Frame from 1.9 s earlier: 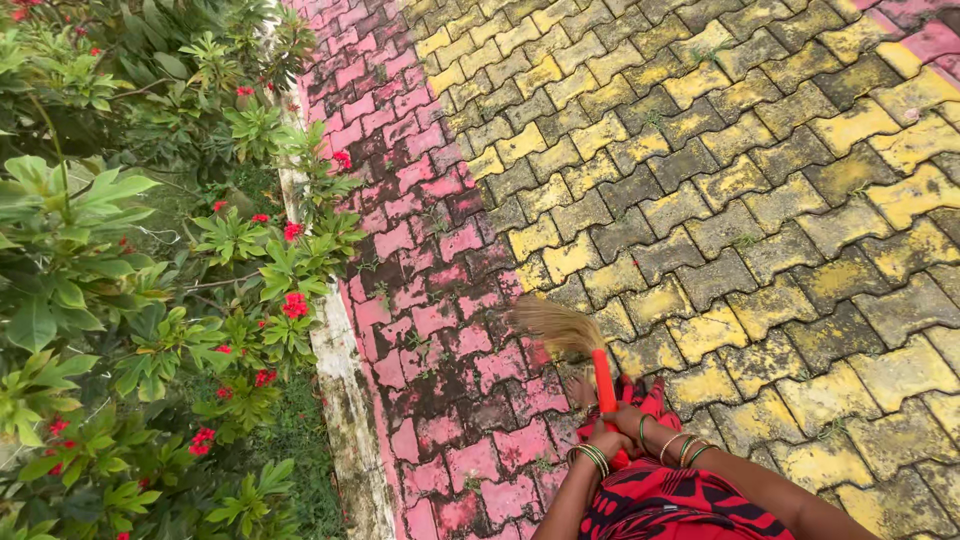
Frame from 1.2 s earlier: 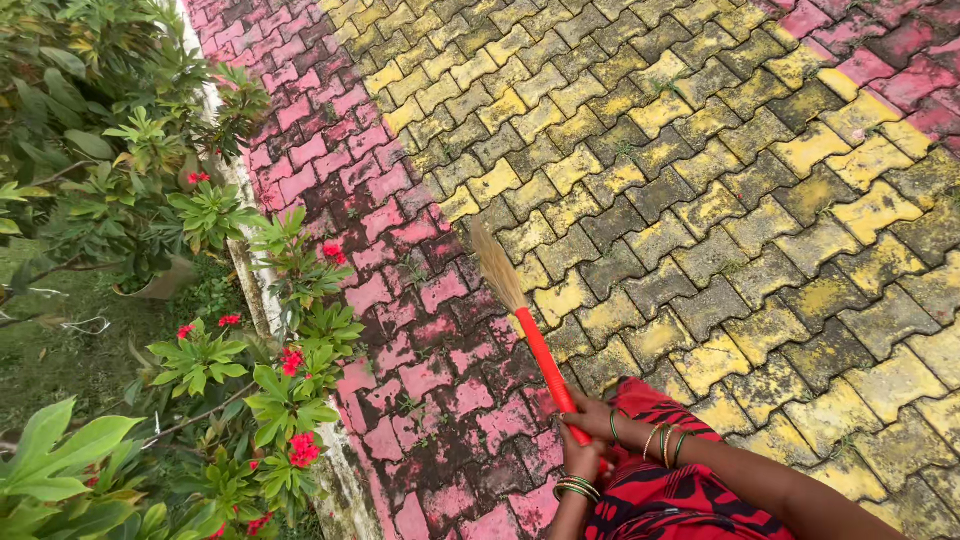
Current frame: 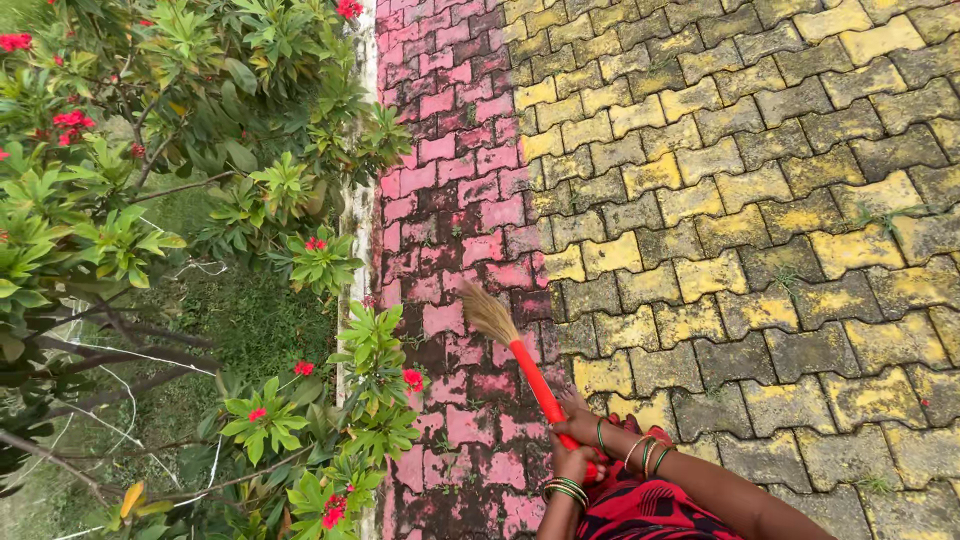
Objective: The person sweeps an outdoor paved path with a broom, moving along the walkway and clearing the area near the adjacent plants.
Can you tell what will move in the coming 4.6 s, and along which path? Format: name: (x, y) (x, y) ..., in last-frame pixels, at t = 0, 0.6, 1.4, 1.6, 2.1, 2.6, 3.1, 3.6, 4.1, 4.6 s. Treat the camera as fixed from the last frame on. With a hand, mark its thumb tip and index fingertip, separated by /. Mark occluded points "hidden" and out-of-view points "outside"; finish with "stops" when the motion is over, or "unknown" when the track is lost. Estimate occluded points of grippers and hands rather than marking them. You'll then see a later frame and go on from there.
grass broom with red handle: (523, 357) (636, 253) (543, 178) (586, 132) (461, 109) (557, 62) (428, 34) outside outside outside
left hand: (596, 452)/(566, 414) (577, 353)/(591, 309) (544, 241)/(544, 225) (559, 214)/(558, 188) (515, 166)/(494, 158) (523, 130)/(534, 128) (473, 92)/(452, 89) (481, 50)/(489, 49) (471, 24)/(451, 23) outside
right hand: (531, 419)/(532, 380) (579, 304)/(594, 298) (514, 208)/(521, 217) (545, 167)/(550, 179) (468, 144)/(475, 130) (514, 92)/(525, 104) (436, 70)/(452, 57) (458, 14)/(471, 24) outside outside

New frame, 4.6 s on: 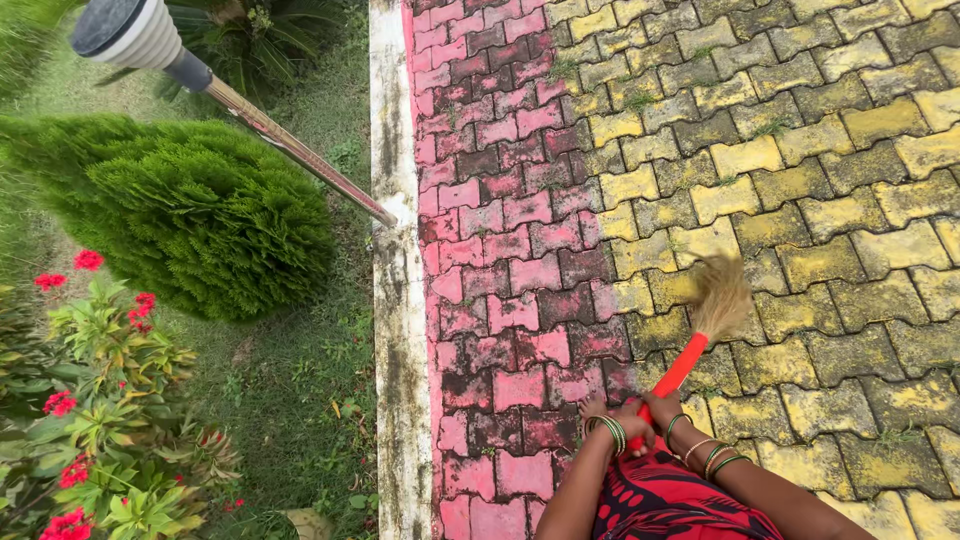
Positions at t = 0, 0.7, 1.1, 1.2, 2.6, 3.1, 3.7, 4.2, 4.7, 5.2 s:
grass broom with red handle: (694, 345) (477, 264) (594, 191) (606, 176) (458, 62) (512, 39) outside outside outside outside
left hand: (659, 444)/(653, 398) (546, 332)/(510, 313) (585, 263)/(583, 249) (587, 252)/(582, 233) (486, 136)/(469, 122) (501, 89)/(505, 89) (474, 46)/(455, 37) (475, 16)/(485, 15) outside outside
right hand: (636, 379)/(652, 383) (492, 315)/(497, 294) (560, 227)/(578, 234) (570, 214)/(587, 222) (453, 111)/(472, 93) (477, 50)/(477, 63) (444, 9)/(466, 3) outside outside outside

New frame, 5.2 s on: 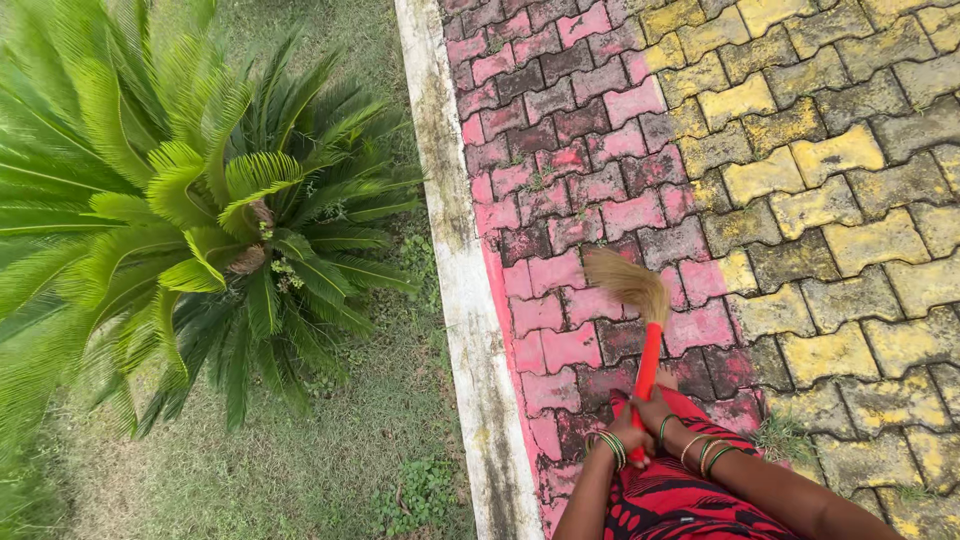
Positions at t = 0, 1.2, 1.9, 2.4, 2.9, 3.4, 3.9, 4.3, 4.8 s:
grass broom with red handle: (654, 334) (688, 183) (487, 136) (633, 9) (488, 4) outside outside outside outside
left hand: (663, 445)/(658, 408) (615, 273)/(624, 235) (542, 186)/(518, 176) (579, 109)/(585, 84) (543, 67)/(520, 63) (533, 24)/(546, 11) outside outside outside
right hand: (617, 381)/(636, 368) (619, 213)/(640, 219) (491, 161)/(501, 146) (576, 46)/(608, 49) (491, 32)/(501, 20) outside outside outside outside

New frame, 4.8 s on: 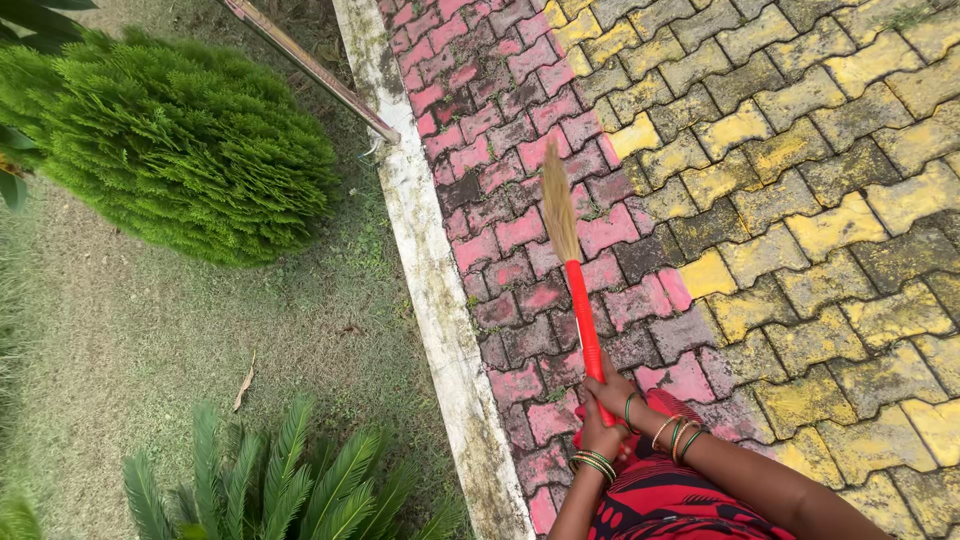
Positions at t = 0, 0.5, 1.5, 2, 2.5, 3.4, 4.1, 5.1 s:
grass broom with red handle: (574, 278) (647, 272) (517, 182) (546, 58) (523, 93) (437, 21) outside outside
left hand: (624, 428)/(584, 373) (620, 361)/(618, 319) (534, 244)/(523, 233) (522, 183)/(516, 151) (534, 132)/(525, 126) (477, 51)/(458, 57) outside outside
right hand: (579, 364)/(599, 338) (596, 301)/(616, 308) (496, 211)/(510, 213) (510, 134)/(537, 114) (506, 121)/(515, 130) (434, 42)/(446, 32) outside outside

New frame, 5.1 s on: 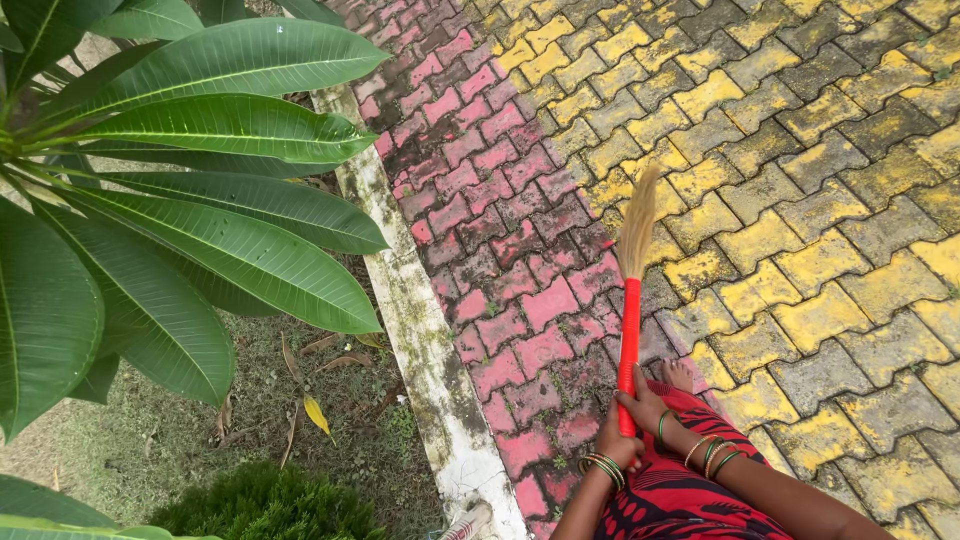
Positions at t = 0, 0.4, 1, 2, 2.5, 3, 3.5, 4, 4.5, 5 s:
grass broom with red handle: (631, 293) (535, 312) (643, 161) (594, 74) (492, 100) outside (477, 23) outside outside outside
left hand: (649, 448)/(620, 387) (600, 372)/(569, 346) (617, 283)/(602, 248) (554, 180)/(553, 151) (535, 122)/(508, 132) (548, 72)/(541, 56) (524, 31)/(502, 48) (497, 6)/outside outside/(444, 10) outside
right hand: (610, 390)/(635, 353) (540, 359)/(544, 339) (594, 225)/(608, 227) (547, 131)/(570, 127) (493, 118)/(500, 116) (537, 44)/(558, 45) (488, 40)/(498, 45) outside outside outside

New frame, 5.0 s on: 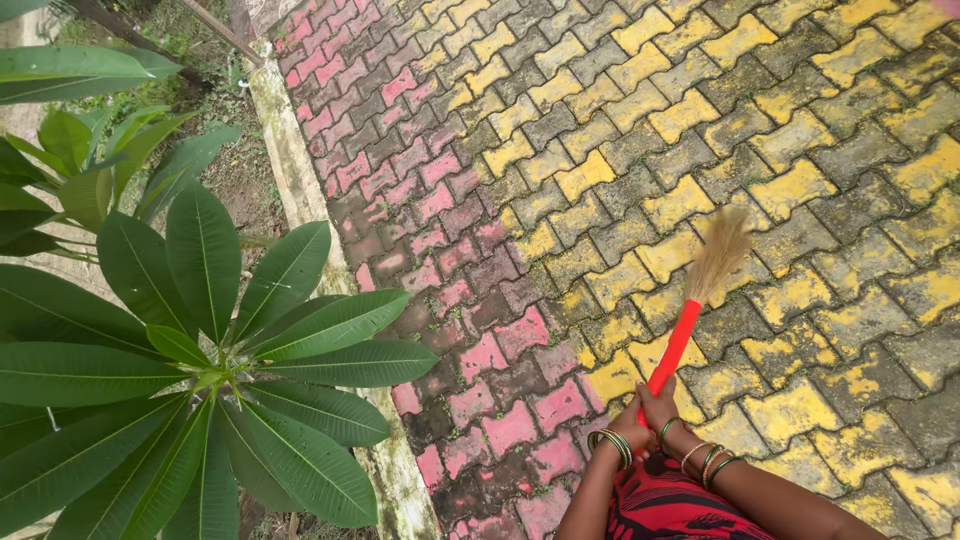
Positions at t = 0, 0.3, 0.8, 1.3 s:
grass broom with red handle: (689, 315) (603, 267) (568, 263) (625, 155)
left hand: (661, 443)/(643, 379) (632, 406)/(602, 348) (606, 327)/(573, 296) (580, 265)/(586, 220)
right hand: (635, 371)/(661, 363) (589, 349)/(617, 317) (550, 306)/(569, 297) (569, 203)/(591, 207)

